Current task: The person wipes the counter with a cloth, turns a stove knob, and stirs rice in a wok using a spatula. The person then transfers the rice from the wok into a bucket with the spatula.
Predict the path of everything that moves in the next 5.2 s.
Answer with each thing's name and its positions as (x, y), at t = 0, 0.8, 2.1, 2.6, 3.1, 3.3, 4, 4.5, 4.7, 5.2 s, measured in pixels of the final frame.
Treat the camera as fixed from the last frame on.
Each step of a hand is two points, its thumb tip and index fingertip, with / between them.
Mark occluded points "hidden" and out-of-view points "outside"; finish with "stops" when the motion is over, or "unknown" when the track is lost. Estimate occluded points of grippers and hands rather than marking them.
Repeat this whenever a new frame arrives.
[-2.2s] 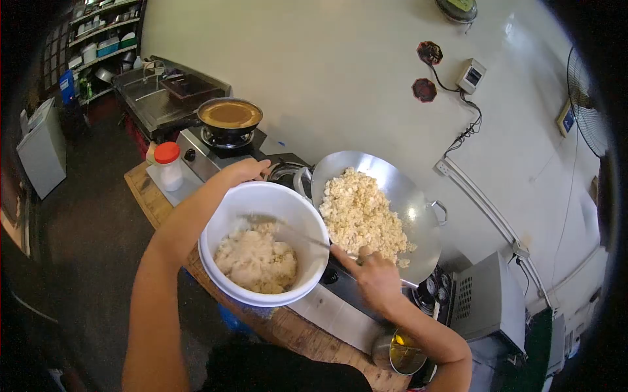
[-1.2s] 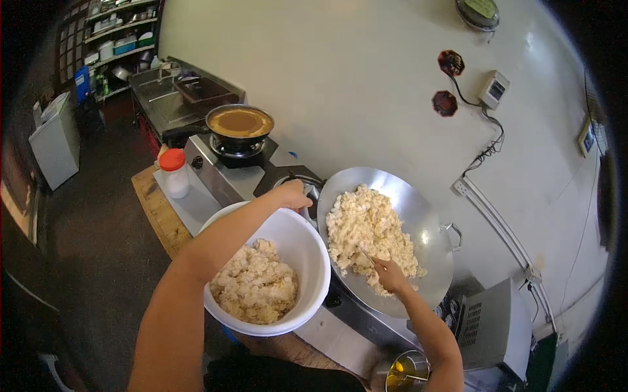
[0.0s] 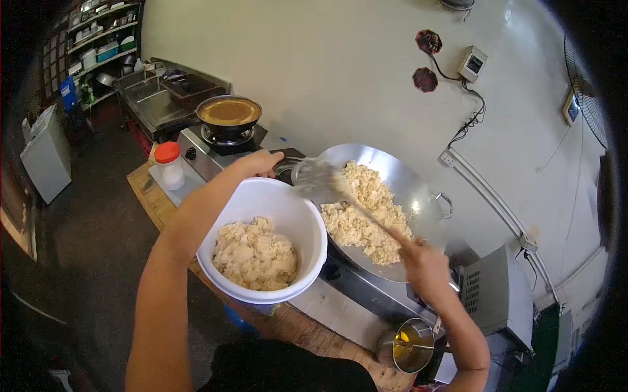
long-handled metal spatula: (355, 206) (357, 226) (408, 239) (361, 221) (373, 216) (381, 218) (369, 220) (415, 255) (411, 258) (424, 266)
left hand: (280, 156)/(274, 171) (297, 178)/(293, 179) (300, 177)/(295, 180) (299, 179)/(296, 181) (301, 178)/(295, 179) (301, 177)/(296, 180) (297, 169)/(294, 181) (301, 181)/(296, 182) stops
right hand: (407, 255)/(397, 231) (368, 237)/(364, 230) (439, 264)/(433, 253) (362, 220)/(360, 212) (392, 238)/(390, 228) (405, 245)/(400, 232) (417, 257)/(407, 239) (431, 261)/(426, 260) (429, 264)/(426, 260) (455, 279)/(451, 271)

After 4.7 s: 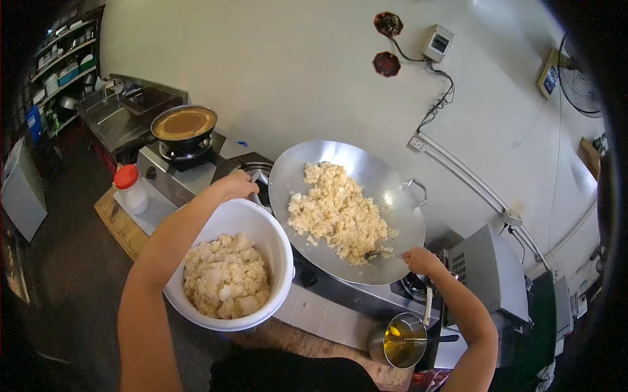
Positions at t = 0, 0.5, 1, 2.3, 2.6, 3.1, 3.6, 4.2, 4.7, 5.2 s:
long-handled metal spatula: (389, 255) (403, 265) (379, 222) (366, 231) (389, 249) (341, 215) (357, 229) (305, 266) (404, 268) (365, 240)
left hand: (257, 191)/(253, 193) (255, 189)/(251, 191) (251, 189)/(248, 186) (259, 179)/(258, 186) (258, 186)/(256, 186) (258, 183)/(255, 178) (260, 181)/(257, 183) (260, 179)/(259, 182) (259, 186)/(257, 189) (254, 187)/(255, 191)
right hand: (409, 260)/(405, 256) (437, 276)/(433, 267) (379, 229)/(382, 222) (418, 285)/(418, 260) (420, 267)/(417, 259) (356, 231)/(358, 223) (395, 265)/(393, 251) (390, 308)/(369, 288) (451, 278)/(448, 268) (381, 254)/(382, 246)

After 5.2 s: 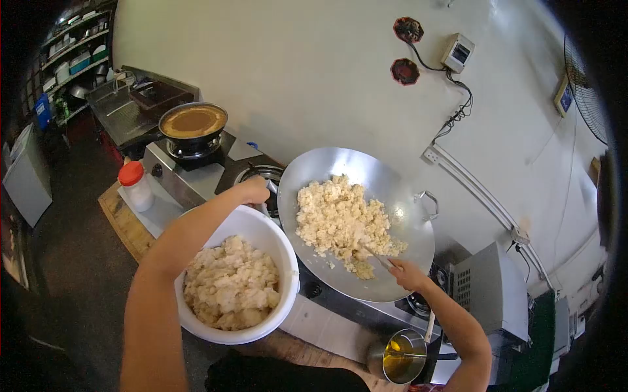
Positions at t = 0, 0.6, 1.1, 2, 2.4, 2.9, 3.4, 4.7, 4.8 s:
long-handled metal spatula: (374, 255) (374, 258) (356, 249) (405, 270) (401, 281) (343, 248) (365, 249) (247, 281) (267, 279)
left hand: (262, 195)/(263, 198) (264, 193)/(262, 195) (274, 185)/(272, 195) (272, 184)/(266, 191) (272, 185)/(264, 187) (272, 188)/(263, 193) (275, 171)/(263, 180) (161, 264)/(159, 239) (163, 262)/(161, 239)
right hand: (390, 271)/(390, 262) (383, 276)/(381, 266) (395, 308)/(393, 282) (439, 277)/(432, 272) (438, 282)/(430, 280) (356, 252)/(351, 248) (379, 261)/(375, 254) (317, 295)/(284, 279) (361, 301)/(332, 283)

